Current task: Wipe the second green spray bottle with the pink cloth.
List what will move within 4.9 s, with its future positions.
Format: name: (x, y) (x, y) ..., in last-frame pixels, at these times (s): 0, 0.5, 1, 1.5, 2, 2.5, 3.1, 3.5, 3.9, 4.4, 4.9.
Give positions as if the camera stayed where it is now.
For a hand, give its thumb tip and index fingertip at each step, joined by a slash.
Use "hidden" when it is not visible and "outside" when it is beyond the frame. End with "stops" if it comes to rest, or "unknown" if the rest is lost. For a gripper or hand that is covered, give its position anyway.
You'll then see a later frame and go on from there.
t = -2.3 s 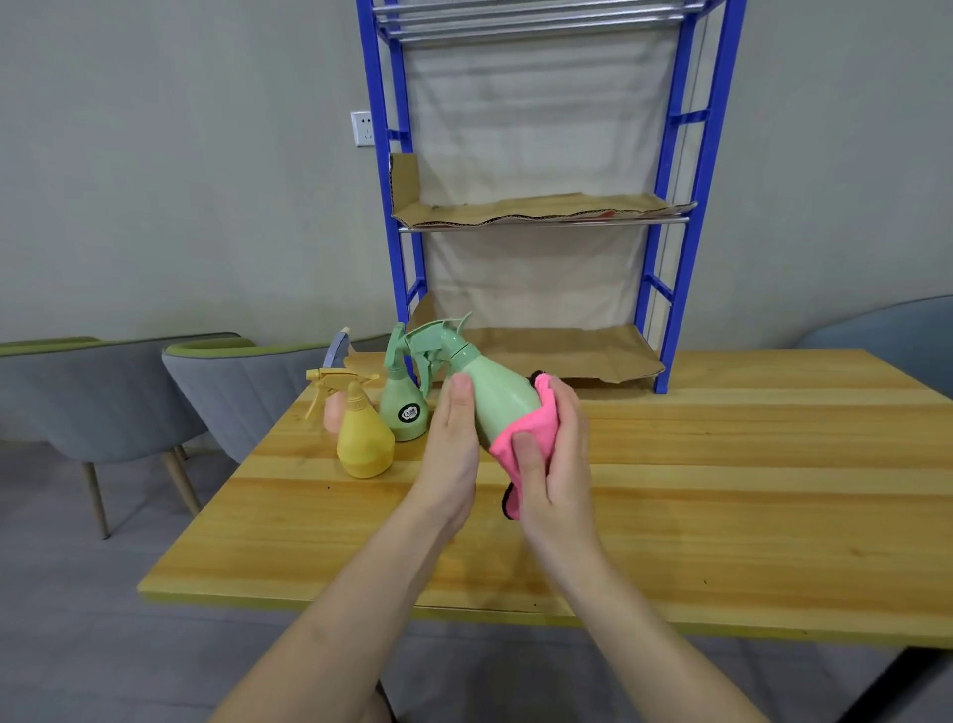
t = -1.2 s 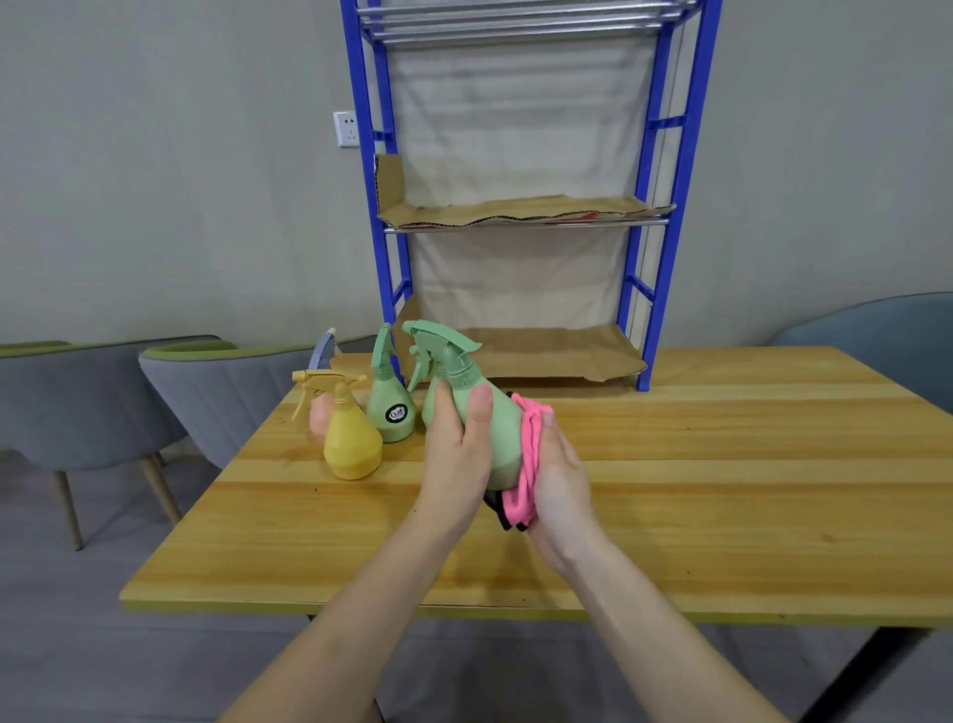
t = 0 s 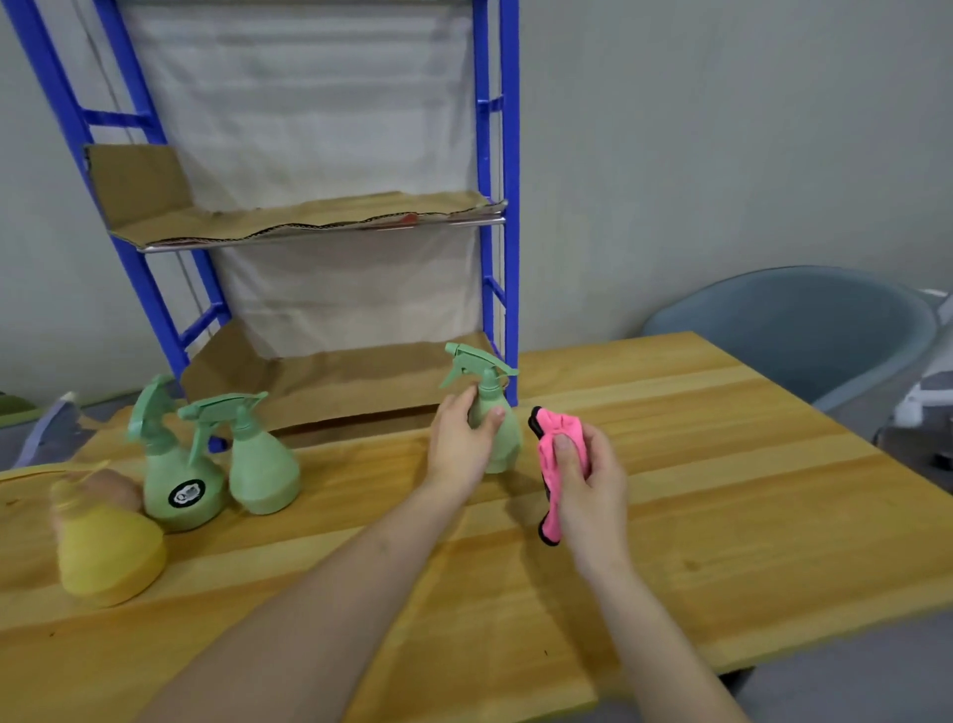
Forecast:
green spray bottle: (258, 459) (258, 459) (258, 459) (250, 460) (282, 500) (309, 576) (309, 585) stops
pink cloth with black trim: (554, 465) (540, 463) (363, 471) (303, 468) (335, 449) (309, 472) (323, 528) (309, 493) (332, 512) (364, 516) (331, 513)
left hand: (500, 409)/(480, 390) (490, 409)/(465, 387) (262, 432)/(264, 430) (204, 410)/(197, 397) (214, 429)/(215, 414) (241, 511)/(244, 491) (244, 512)/(235, 491) (243, 506)/(244, 488) (239, 505)/(243, 486) (240, 506)/(241, 489) (247, 504)/(257, 486)
right hand: (562, 439)/(553, 428) (552, 437)/(537, 417) (374, 441)/(374, 430) (317, 434)/(309, 426) (348, 413)/(336, 402) (310, 442)/(289, 432) (282, 487)/(272, 489) (278, 440)/(271, 460) (265, 488)/(288, 484) (295, 507)/(322, 499) (237, 505)/(271, 499)

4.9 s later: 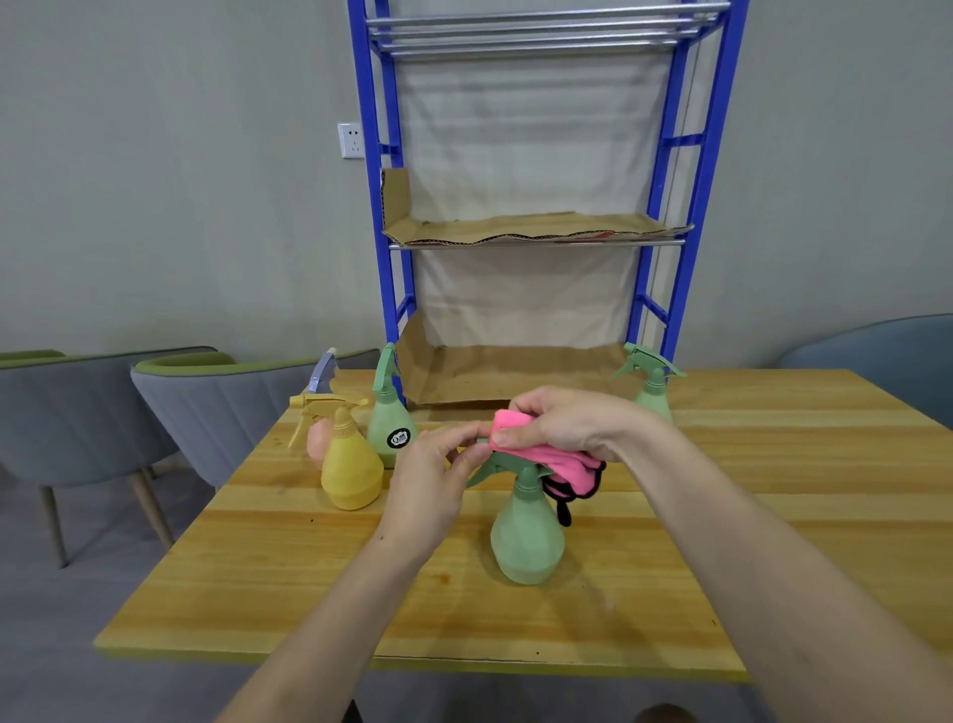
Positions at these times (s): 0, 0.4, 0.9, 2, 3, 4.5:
pink cloth with black trim: (554, 459) (575, 476) (602, 489) (528, 431) (522, 458) (525, 460)
left hand: (490, 441)/(503, 428) (487, 443)/(497, 431) (487, 441)/(498, 430) (489, 445)/(497, 434) (490, 449)/(497, 446) (489, 449)/(495, 449)
right hand: (487, 440)/(505, 442) (519, 452)/(532, 453) (551, 472)/(560, 470) (536, 420)/(517, 396) (512, 456)/(504, 441) (511, 475)/(519, 446)

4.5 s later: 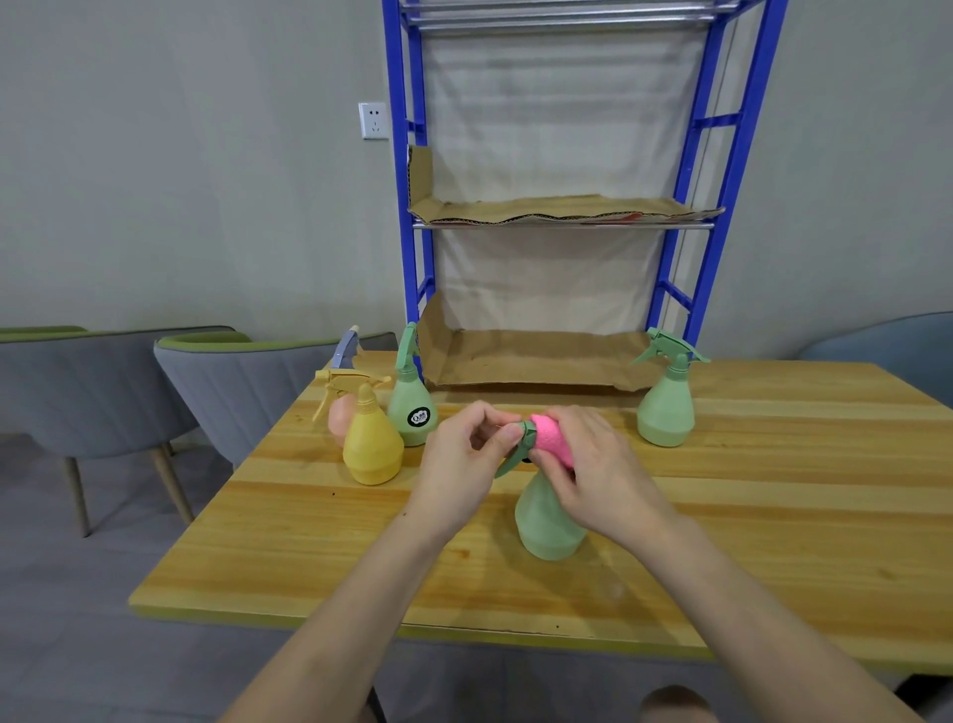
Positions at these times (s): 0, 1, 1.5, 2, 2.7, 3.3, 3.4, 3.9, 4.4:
pink cloth with black trim: (549, 438) (547, 439) (550, 439) (573, 447) (558, 441) (559, 442) (565, 444) (560, 441) (569, 442)
right hand: (535, 452)/(543, 424) (531, 453)/(539, 420) (534, 457)/(538, 419) (570, 454)/(537, 408) (540, 457)/(544, 420) (537, 458)/(542, 419) (549, 463)/(542, 419) (537, 460)/(541, 421) (566, 456)/(545, 413)

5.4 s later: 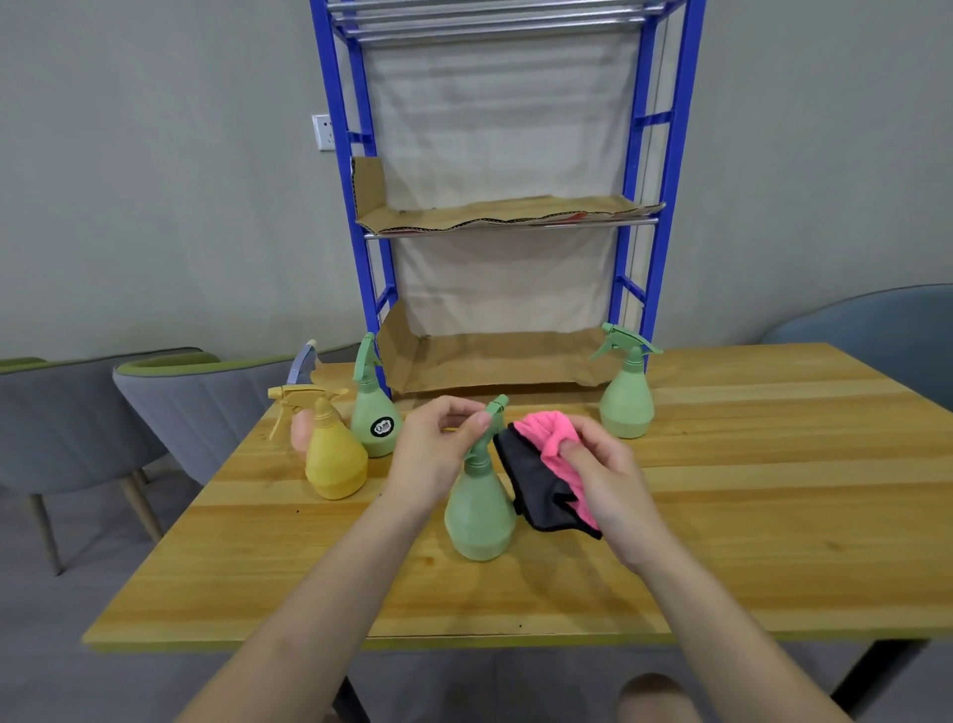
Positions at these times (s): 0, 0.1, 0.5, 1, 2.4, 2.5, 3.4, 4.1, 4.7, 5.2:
pink cloth with black trim: (549, 467) (555, 457) (502, 451) (497, 460) (492, 505) (492, 505) (546, 485) (519, 465) (517, 463) (516, 471)
left hand: (484, 414)/(485, 412) (475, 412)/(482, 412) (469, 417)/(482, 426) (467, 417)/(488, 432) (466, 415)/(485, 435) (466, 417)/(484, 435) (471, 418)/(482, 411) stops
right hand: (559, 437)/(534, 422) (569, 430)/(551, 411) (496, 433)/(496, 412) (497, 439)/(495, 419) (473, 462)/(474, 454) (475, 462)/(474, 455) (550, 448)/(543, 441) (517, 446)/(503, 436) (512, 446)/(503, 446) (513, 450)/(503, 449)

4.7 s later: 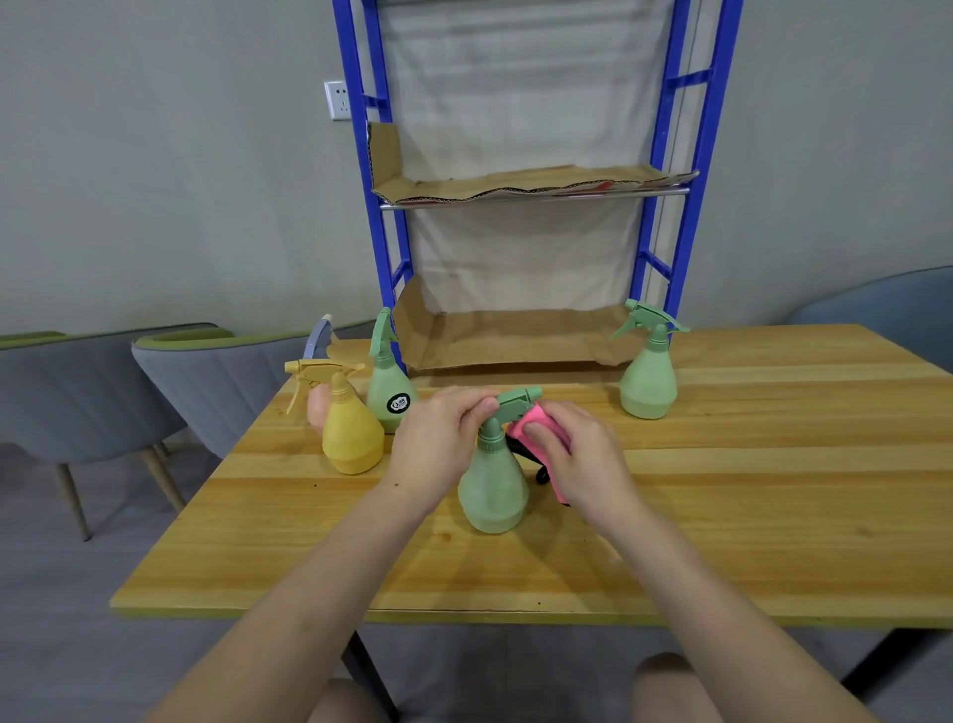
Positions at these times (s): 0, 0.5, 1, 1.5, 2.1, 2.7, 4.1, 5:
pink cloth with black trim: (538, 441) (536, 449) (552, 478) (517, 491) (521, 493) (522, 495) (509, 493) (510, 497)
left hand: (489, 396)/(500, 391) (488, 397)/(496, 391) (489, 400)/(498, 388) (498, 427)/(477, 409) (486, 446)/(483, 435) (499, 445)/(477, 434) (479, 452)/(475, 429) (468, 459)/(466, 438)
right hand: (533, 424)/(523, 424) (533, 428)/(523, 427) (549, 448)/(537, 430) (521, 459)/(508, 430) (521, 474)/(510, 443) (521, 471)/(506, 453) (500, 461)/(489, 443) (502, 470)/(498, 445)

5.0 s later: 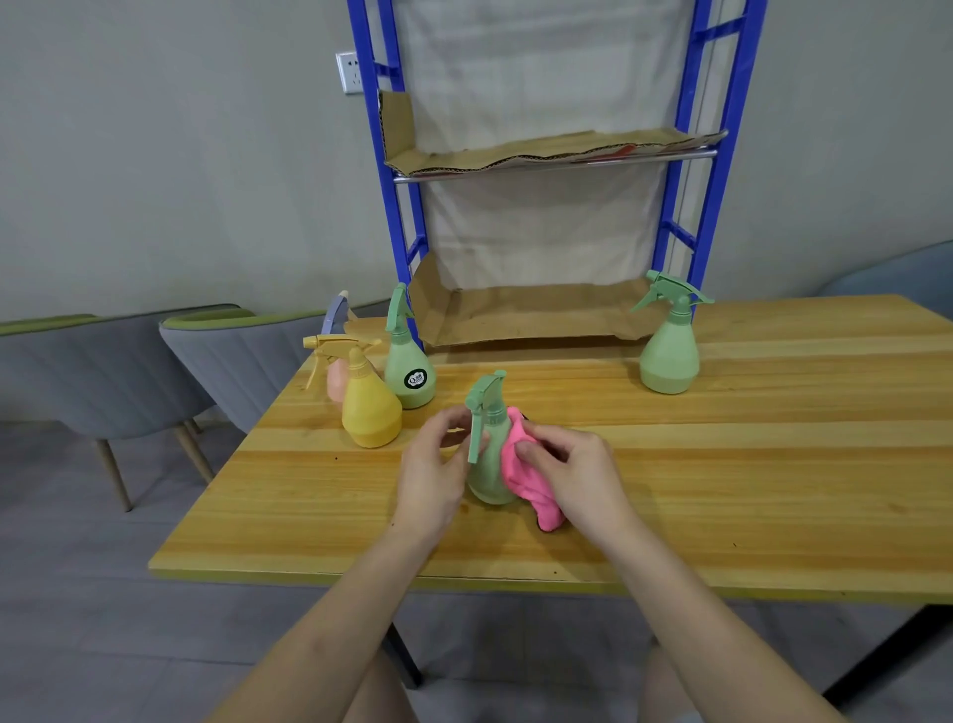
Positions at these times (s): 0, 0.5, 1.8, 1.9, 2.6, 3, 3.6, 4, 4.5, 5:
green spray bottle: (491, 443) (501, 445) (511, 442) (510, 444) (512, 442) (508, 434) (512, 434) (509, 431) (502, 436) (498, 437)
pink cloth with black trim: (526, 470) (541, 474) (538, 470) (539, 472) (546, 474) (540, 460) (548, 468) (537, 456) (530, 459) (522, 455)
left hand: (484, 432)/(482, 411) (486, 431)/(481, 412) (502, 435)/(500, 411) (506, 437)/(505, 413) (493, 439)/(495, 425) (513, 430)/(505, 424) (522, 422)/(506, 406) (510, 424)/(501, 399) (507, 412)/(494, 403) (496, 417)/(490, 420)
right hand: (518, 443)/(513, 418) (535, 449)/(525, 426) (530, 442)/(528, 404) (531, 442)/(529, 404) (538, 465)/(541, 424) (527, 440)/(533, 398) (539, 458)/(542, 420) (532, 428)/(522, 398) (527, 425)/(509, 400) (523, 423)/(509, 396)

